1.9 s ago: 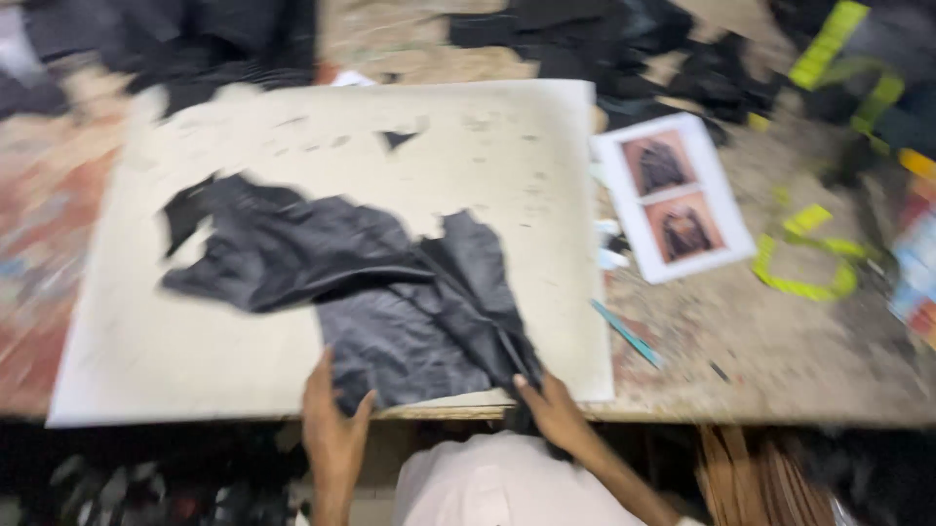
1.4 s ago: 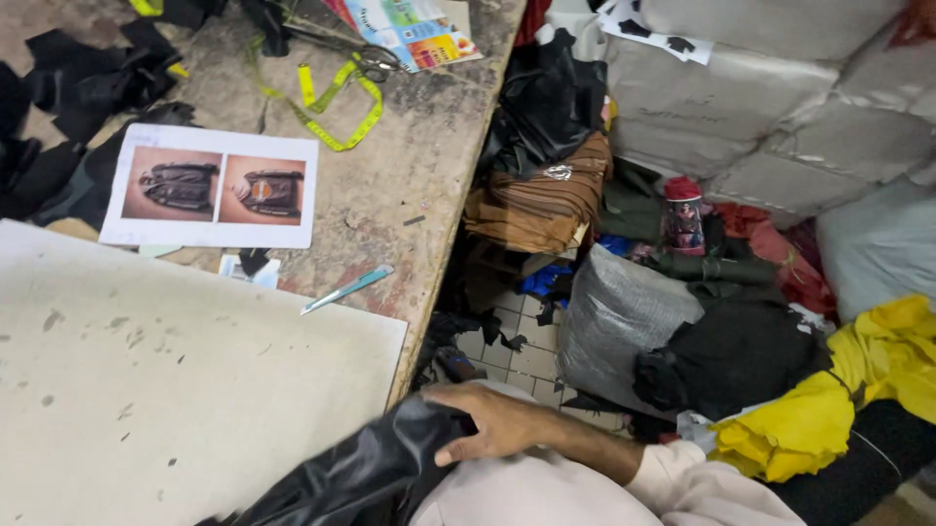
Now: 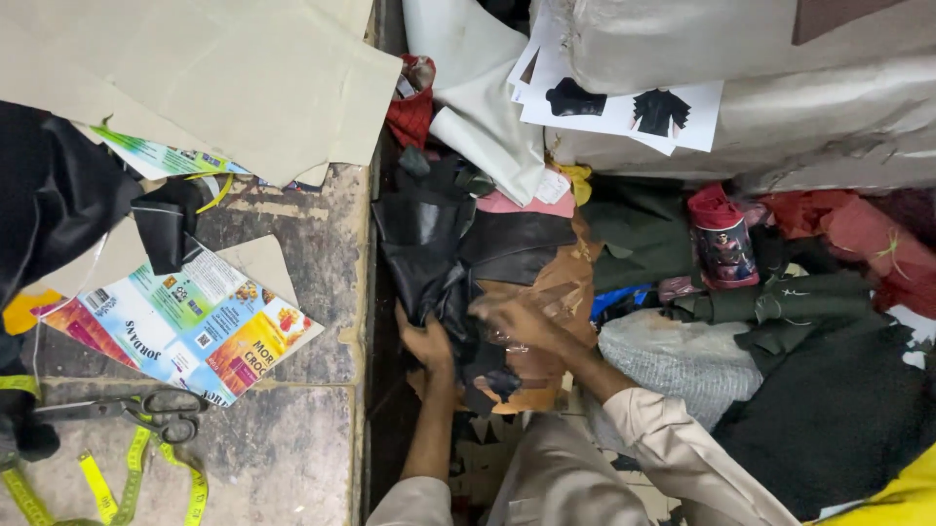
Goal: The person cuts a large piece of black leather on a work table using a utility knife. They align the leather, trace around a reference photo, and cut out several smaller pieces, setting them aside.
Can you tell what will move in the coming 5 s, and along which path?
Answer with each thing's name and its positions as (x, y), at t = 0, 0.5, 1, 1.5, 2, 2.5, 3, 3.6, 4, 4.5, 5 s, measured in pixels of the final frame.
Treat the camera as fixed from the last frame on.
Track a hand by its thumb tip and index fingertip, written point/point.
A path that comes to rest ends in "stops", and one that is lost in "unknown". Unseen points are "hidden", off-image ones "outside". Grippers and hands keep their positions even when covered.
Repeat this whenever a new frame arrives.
large black leather hide: (431, 263) (462, 310) (631, 420) (629, 401) (631, 403) (540, 243) (468, 251) stops
L-shaped black leather piece: hidden hidden (485, 327) (485, 327) (479, 317) (424, 487) outside outside outside outside outside
left hand: (429, 307)/(400, 296) (431, 341)/(418, 321) (603, 444)/(602, 431) (500, 238)/(500, 217) (455, 322)/(433, 296) (402, 456)/(397, 430) outside outside outside outside outside
right hand: (493, 314)/(474, 297) (504, 260)/(504, 243) (623, 424)/(611, 418) (636, 395)/(634, 387) (636, 392)/(638, 382) (539, 280)/(555, 254) outside outside outside outside outside

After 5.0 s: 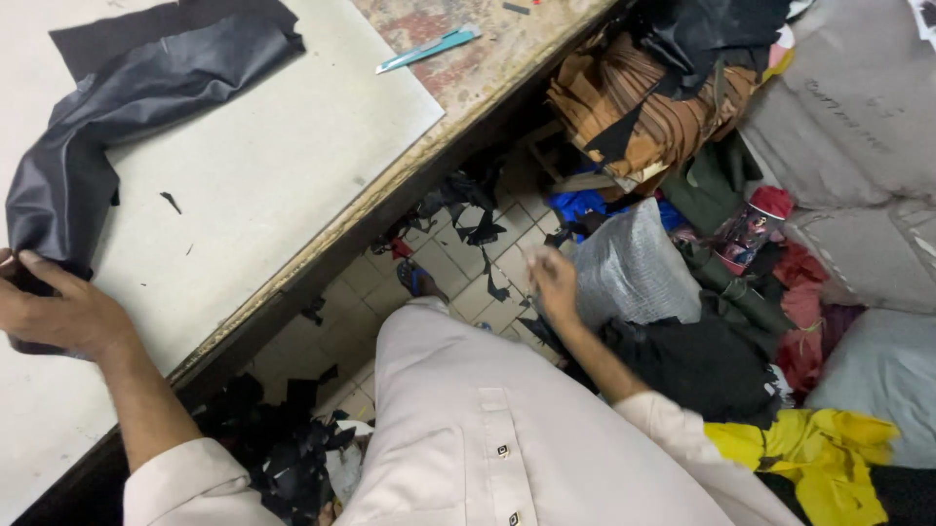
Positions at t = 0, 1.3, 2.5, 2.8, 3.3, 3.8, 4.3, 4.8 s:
L-shaped black leather piece: (139, 88) (347, 319) (82, 236) (78, 225) (163, 293) (126, 207) (157, 202) (156, 205)
teal utility knife: (429, 50) (429, 50) (429, 50) (429, 50) (429, 50) (429, 50) (429, 50) (392, 79)
left hand: (42, 270)/(19, 263) (333, 208)/(340, 181) (21, 316)/outside outside outside/(2, 346) (107, 191)/(28, 148) (171, 190)/(82, 181) (374, 132)/(305, 79)
right hand: (529, 259)/(525, 260) (457, 472)/(454, 427) (230, 101)/(244, 83) (215, 94)/(217, 80) (313, 86)/(311, 60) (272, 55)/(270, 21) (296, 44)/(262, 9) (406, 82)/(387, 57)

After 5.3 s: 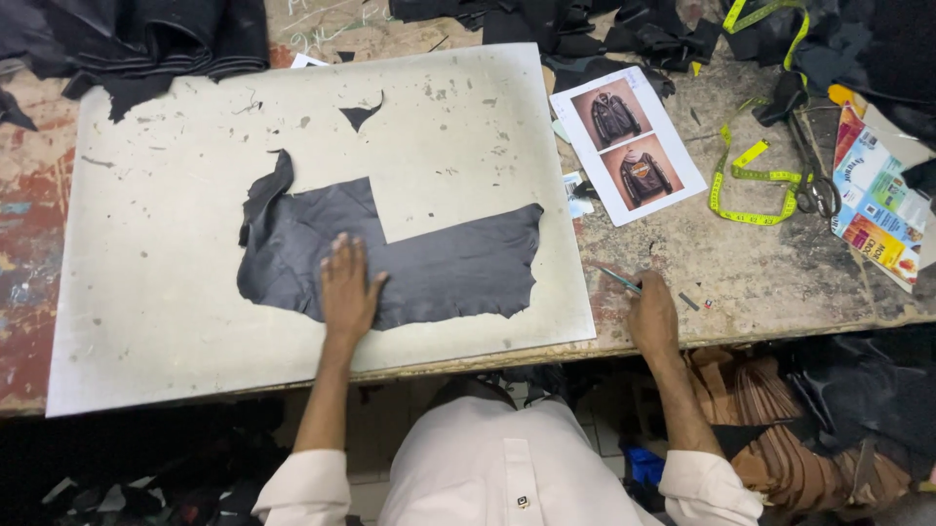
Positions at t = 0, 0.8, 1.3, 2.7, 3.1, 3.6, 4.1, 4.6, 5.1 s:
teal utility knife: (622, 281) (580, 205) (665, 181) (679, 139) stops
printed jacket photo sheet: (627, 145) (627, 145) (648, 159) (758, 181) stops
irregular black leather scrap: hidden hidden hidden (645, 116) (570, 160) (517, 201) (462, 213) (429, 192) (424, 195)
rectangular dark leather panel: hidden hidden hidden hidden (584, 55) (584, 55) (620, 123) (649, 140) (500, 138)
rounded black suede panel: hidden hidden hidden hidden hidden (587, 65) (629, 121) (656, 137) (453, 136)
left hand: (391, 273)/(359, 238) (355, 277)/(321, 244) (359, 284)/(338, 259) (463, 284)/(450, 249) (466, 295)/(452, 254) (478, 211)/(489, 186) (422, 191)/(430, 189) (397, 146)/(394, 146) (378, 170)/(374, 162)
right hand: (637, 297)/(640, 276) (575, 216)/(585, 192) (684, 198)/(689, 197) (661, 106)/(682, 100) (585, 181)/(575, 165) (572, 129)/(574, 102) (648, 115)/(654, 113) (665, 142)/(689, 119) (479, 197)/(475, 175)

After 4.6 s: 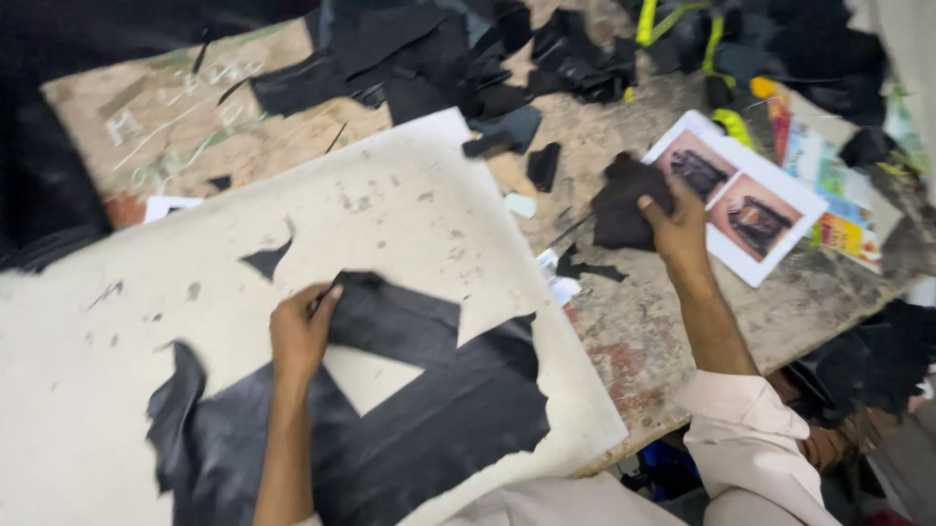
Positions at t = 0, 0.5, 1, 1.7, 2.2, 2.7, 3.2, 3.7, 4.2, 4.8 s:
irregular black leather scrap: (392, 321) (387, 317) (369, 345) (253, 218) stops
rectangular dark leather panel: (629, 209) (471, 261) (471, 261) (441, 264) (486, 280) (462, 402) (450, 405) (455, 412) (452, 415) (471, 435)
rounded black suede panel: (633, 202) (408, 267) (408, 267) (612, 243) (636, 279) stops
left hand: (338, 291)/(331, 288) (322, 321)/(311, 308) (319, 381)/(304, 367) (383, 261)/(374, 236) (450, 295)/(454, 287) (436, 473)/(433, 461) (421, 454)/(417, 430) (406, 453)/(402, 432) (402, 454)/(398, 433) (424, 448)/(432, 426)
right hand: (642, 203)/(659, 171) (465, 329)/(450, 305) (467, 374)/(458, 354) (648, 242)/(669, 234) (520, 298)/(511, 254) (487, 476)/(483, 415) (484, 486)/(474, 419) (495, 484)/(492, 418) (499, 473)/(496, 413) (536, 465)/(539, 419)

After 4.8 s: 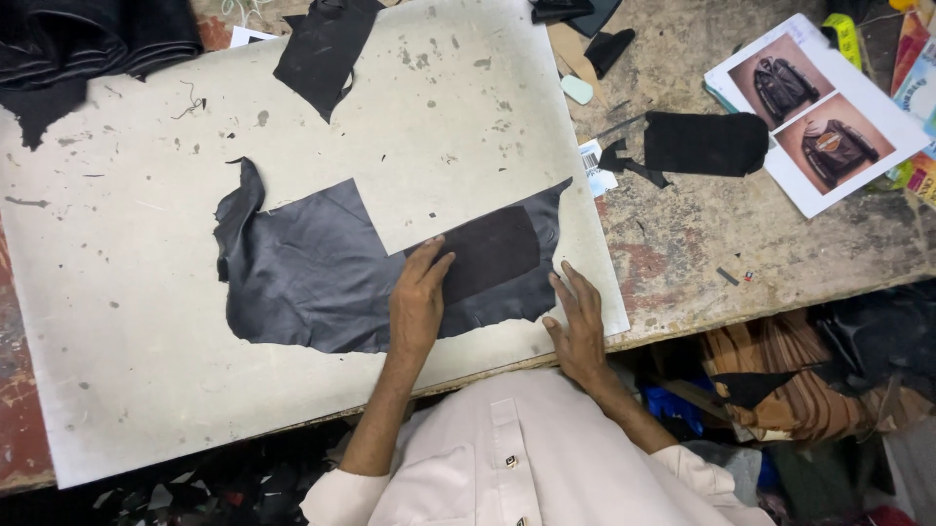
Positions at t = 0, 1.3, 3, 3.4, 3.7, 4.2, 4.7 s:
teal utility knife: (721, 99) (724, 103) (592, 264) (595, 271) (595, 276) (452, 313) (306, 315)
rectangular dark leather panel: (480, 254) (474, 268) (474, 268) (474, 268) (474, 268) (450, 285) (315, 278)
left hand: (438, 271)/(449, 253) (462, 284)/(471, 256) unknown
right hand: (538, 315)/(551, 274) (725, 110)/(721, 96) (579, 251)/(579, 240) (586, 257)/(586, 244) (585, 263)/(586, 250) (460, 297)/(448, 268) (345, 297)/(310, 276)

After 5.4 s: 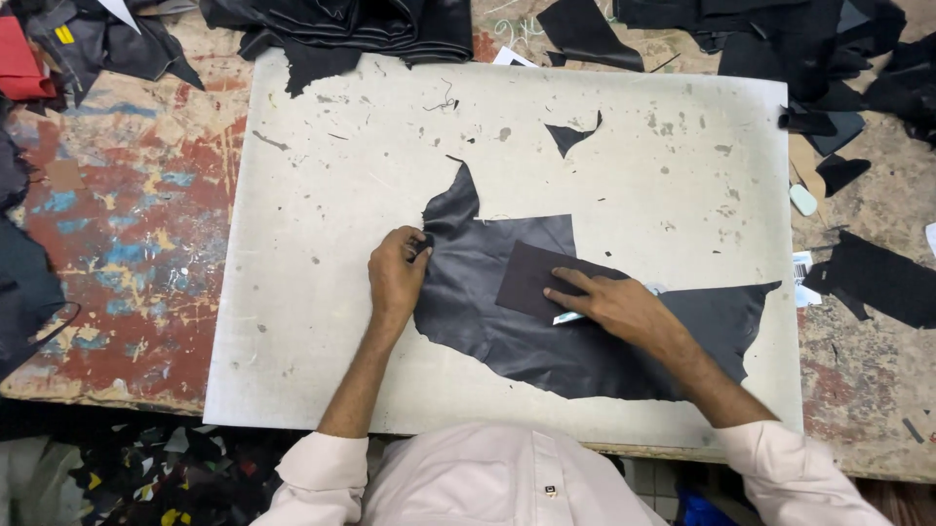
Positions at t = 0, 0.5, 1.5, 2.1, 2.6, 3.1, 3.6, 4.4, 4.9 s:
L-shaped black leather piece: (556, 319) (565, 315) (576, 315) (576, 317) (581, 316) (589, 328) stops
teal utility knife: (582, 313) (570, 302) (518, 341) (496, 331) (528, 323) (786, 385) (779, 378) (778, 375) (794, 376)
rectangular dark leather panel: (560, 286) (557, 285) (504, 291) (481, 293) (488, 288) (495, 298) stops
left hand: (429, 249)/(420, 238) (421, 245)/(419, 241) (459, 217)/(447, 204) (446, 211)/(446, 205) (450, 206)/(448, 188) (505, 335)/(494, 280) (506, 329)/(489, 272) (511, 329)/(496, 272) (498, 328)/(497, 271)
right hand: (596, 298)/(550, 282) (567, 306)/(564, 269) (498, 356)/(494, 306) (483, 357)/(467, 306) (523, 331)/(513, 288) (770, 376)/(789, 359) (779, 372)/(790, 364) (777, 373)/(791, 365) (777, 370)/(798, 357)

